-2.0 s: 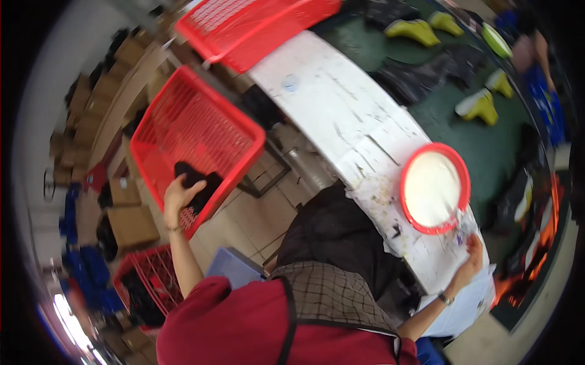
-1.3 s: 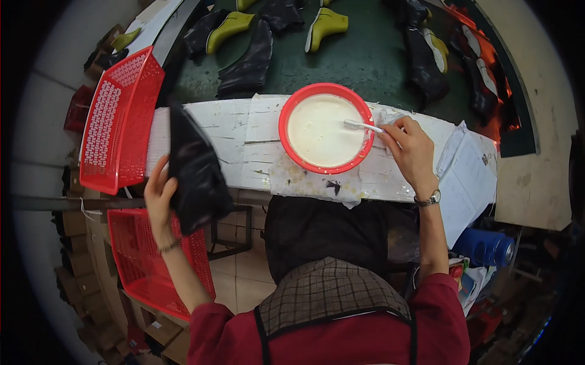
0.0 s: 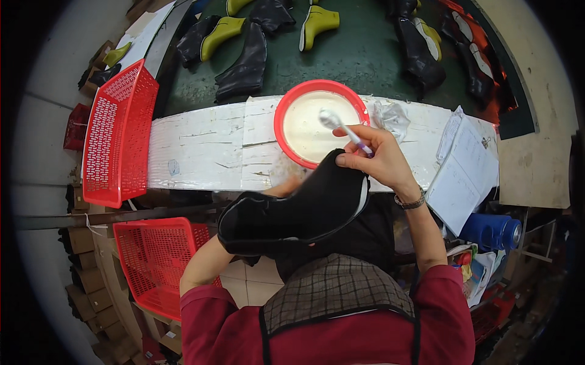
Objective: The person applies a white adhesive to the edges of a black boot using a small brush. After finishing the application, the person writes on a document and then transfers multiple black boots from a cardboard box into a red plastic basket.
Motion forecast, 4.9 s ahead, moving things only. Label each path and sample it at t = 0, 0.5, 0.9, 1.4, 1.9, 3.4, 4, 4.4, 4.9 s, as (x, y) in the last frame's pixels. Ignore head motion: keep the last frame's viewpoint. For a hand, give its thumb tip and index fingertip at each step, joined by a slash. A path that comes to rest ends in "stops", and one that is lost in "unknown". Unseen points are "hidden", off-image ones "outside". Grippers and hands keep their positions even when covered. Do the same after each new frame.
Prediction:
black boot upper with pale edging: (302, 208) (288, 217) (278, 199) (216, 137) (219, 140) (268, 90) (237, 145) (244, 163) (242, 164)
white and purple toothbrush: (347, 132) (363, 155) (359, 143) (360, 128) (369, 126) (337, 155) (355, 110) (345, 120) (340, 113)
left hand: (309, 194)/(324, 194) (293, 199)/(299, 186) (273, 180)/(273, 177) (200, 123)/(195, 113) (225, 182)/(204, 141) (250, 133)/(231, 103) (204, 192)/(205, 157) (193, 202)/(193, 182) (200, 209)/(195, 178)
right hand: (340, 162)/(338, 134) (370, 158)/(367, 149) (363, 146)/(362, 134) (368, 131)/(369, 125) (379, 131)/(383, 129) (346, 158)/(347, 147) (364, 113)/(362, 106) (349, 122)/(347, 115) (342, 112)/(341, 104)

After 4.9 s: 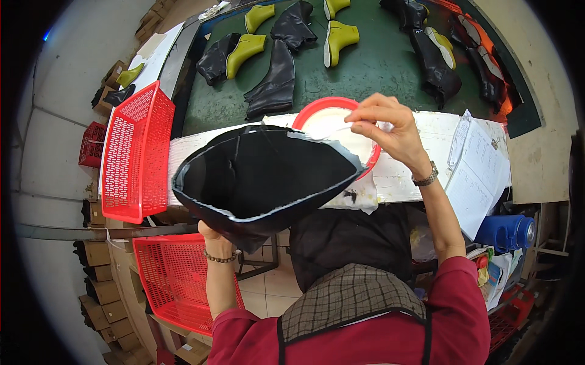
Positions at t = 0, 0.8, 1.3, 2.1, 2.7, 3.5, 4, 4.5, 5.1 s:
black boot upper with pale edging: (263, 181) (288, 187) (311, 193) (193, 112) (198, 91) (214, 97) stops
white and purple toothbrush: (352, 129) (342, 133) (348, 137) (381, 134) (388, 137) stops
blue pen: hidden hidden hidden hidden hidden (490, 243) (486, 217) (477, 210) (477, 209)
left hand: (222, 225)/(217, 195) (241, 226)/(242, 198) (258, 226)/(269, 198) (189, 137)/(186, 129) (207, 110)/(192, 100) (410, 188)/(420, 191) (421, 188)/(426, 189) (421, 188)/(426, 189) unknown
right hand: (354, 127)/(352, 120) (352, 135)/(352, 126) (357, 138)/(353, 131) (389, 131)/(387, 132) (479, 259)/(475, 264) (497, 224)/(488, 226) (484, 195)/(477, 195) (468, 192)/(468, 194) (468, 192)/(468, 195)

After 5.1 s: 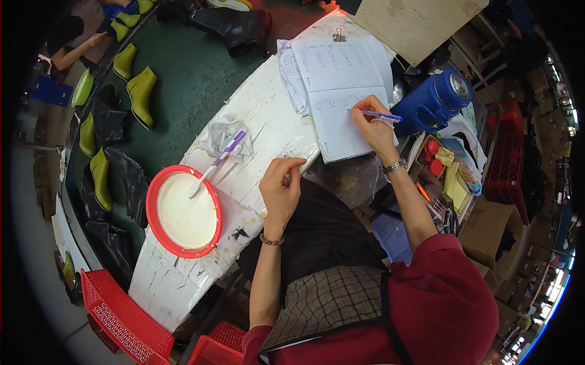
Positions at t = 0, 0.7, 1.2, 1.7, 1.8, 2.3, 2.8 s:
blue pen: (378, 115) (377, 112) (429, 141) hidden hidden hidden hidden
right hand: (352, 110)/(356, 111) (354, 107)/(356, 109) (403, 132)/(404, 134) (427, 149)/(433, 137) (401, 115)/(402, 113) (211, 148)/(245, 147) (107, 238)/(108, 234)

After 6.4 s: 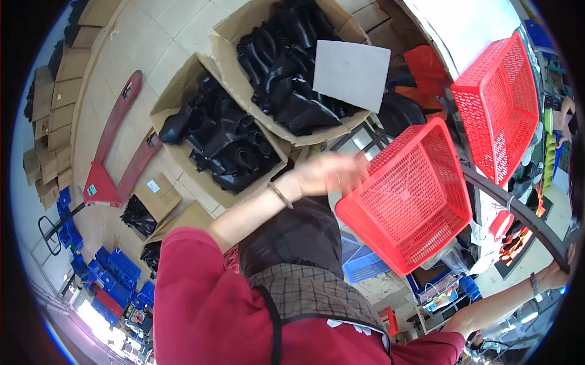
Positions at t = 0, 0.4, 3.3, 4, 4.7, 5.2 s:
white square sheet: (351, 75) (345, 74) hidden outside hidden hidden
black leather boot upper: (303, 106) (303, 106) (307, 115) (375, 188) (404, 223) (428, 192)
black leather boot upper: hidden hidden (355, 82) (345, 60) (364, 101) (401, 172)
left hand: (355, 187)/(367, 190) (344, 99)/(345, 100) (299, 114)/(296, 107) (362, 79)/(335, 63) (331, 124)/(346, 97) (339, 140)/(349, 127)

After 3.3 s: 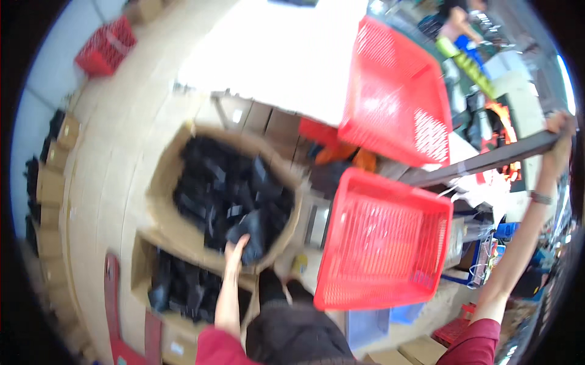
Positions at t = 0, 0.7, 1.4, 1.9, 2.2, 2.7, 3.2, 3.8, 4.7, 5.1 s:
black leather boot upper: (250, 233) (339, 259) (390, 259) (394, 213) (404, 216) stops
black leather boot upper: (266, 180) (246, 168) (266, 212) (341, 241) (341, 241) hidden hidden hidden hidden hidden
black leather boot upper: hidden hidden hidden (222, 228) (220, 234) (214, 240) (190, 243) (228, 202) hidden hidden
black leather boot upper: hidden hidden hidden (240, 230) (240, 230) (240, 230) (235, 237) (303, 217) hidden hidden
black leather boot upper: hidden hidden hidden hidden hidden (237, 222) (237, 222) (236, 224) (236, 227) (224, 228)
left hand: (240, 240)/(236, 234) (269, 175)/(240, 176) (253, 251)/(250, 220) (277, 249)/(278, 233) (240, 241)/(216, 251) (223, 254)/(221, 247) (195, 260)/(192, 251) (277, 262)/(267, 236) (249, 236)/(238, 241) (222, 243)/(222, 240)
right hand: (543, 119)/(549, 117) (339, 263)/(347, 244) (386, 255)/(393, 245) (367, 251)/(388, 232) (266, 283)/(262, 275) (262, 252)/(262, 244) (248, 245)/(247, 237) (285, 269)/(303, 253) (251, 232)/(252, 217) (242, 229)/(247, 220)

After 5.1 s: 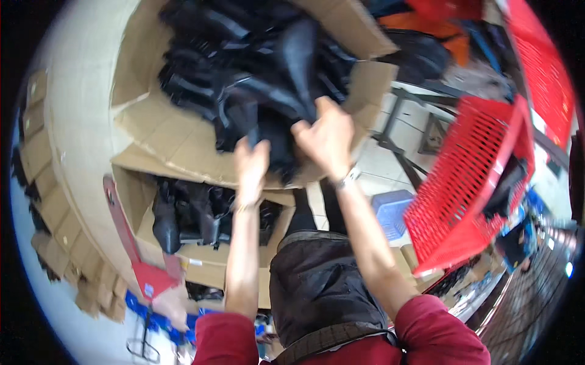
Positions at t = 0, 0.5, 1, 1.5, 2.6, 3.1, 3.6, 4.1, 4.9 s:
black leather boot upper: (262, 119) (516, 208) (507, 186) hidden (506, 182) (506, 182) (506, 182) hidden hidden
black leather boot upper: (300, 64) (559, 258) (517, 199) hidden (549, 256) hidden hidden hidden hidden
black leather boot upper: (334, 75) (334, 75) (334, 75) (310, 83) (277, 206) (511, 166) (514, 181) (514, 181) hidden
black leather boot upper: (336, 47) (336, 47) (336, 47) (313, 41) (516, 193) (523, 160) (538, 186) (538, 186) hidden
left hand: (260, 146)/(258, 137) (487, 248)/(492, 196) (458, 232)/(489, 207) (322, 120)/(299, 109) (289, 193)/(265, 151) (481, 198)/(497, 175) (256, 150)/(240, 131) (223, 118)/(208, 114) (225, 18)/(181, 28)
right hand: (299, 124)/(308, 109) (529, 276)/(552, 280) (497, 217)/(517, 208) (326, 69)/(329, 51) (455, 292)/(520, 219) (496, 197)/(524, 181) (519, 245)/(538, 227) (285, 97)/(282, 69) (215, 4)/outside

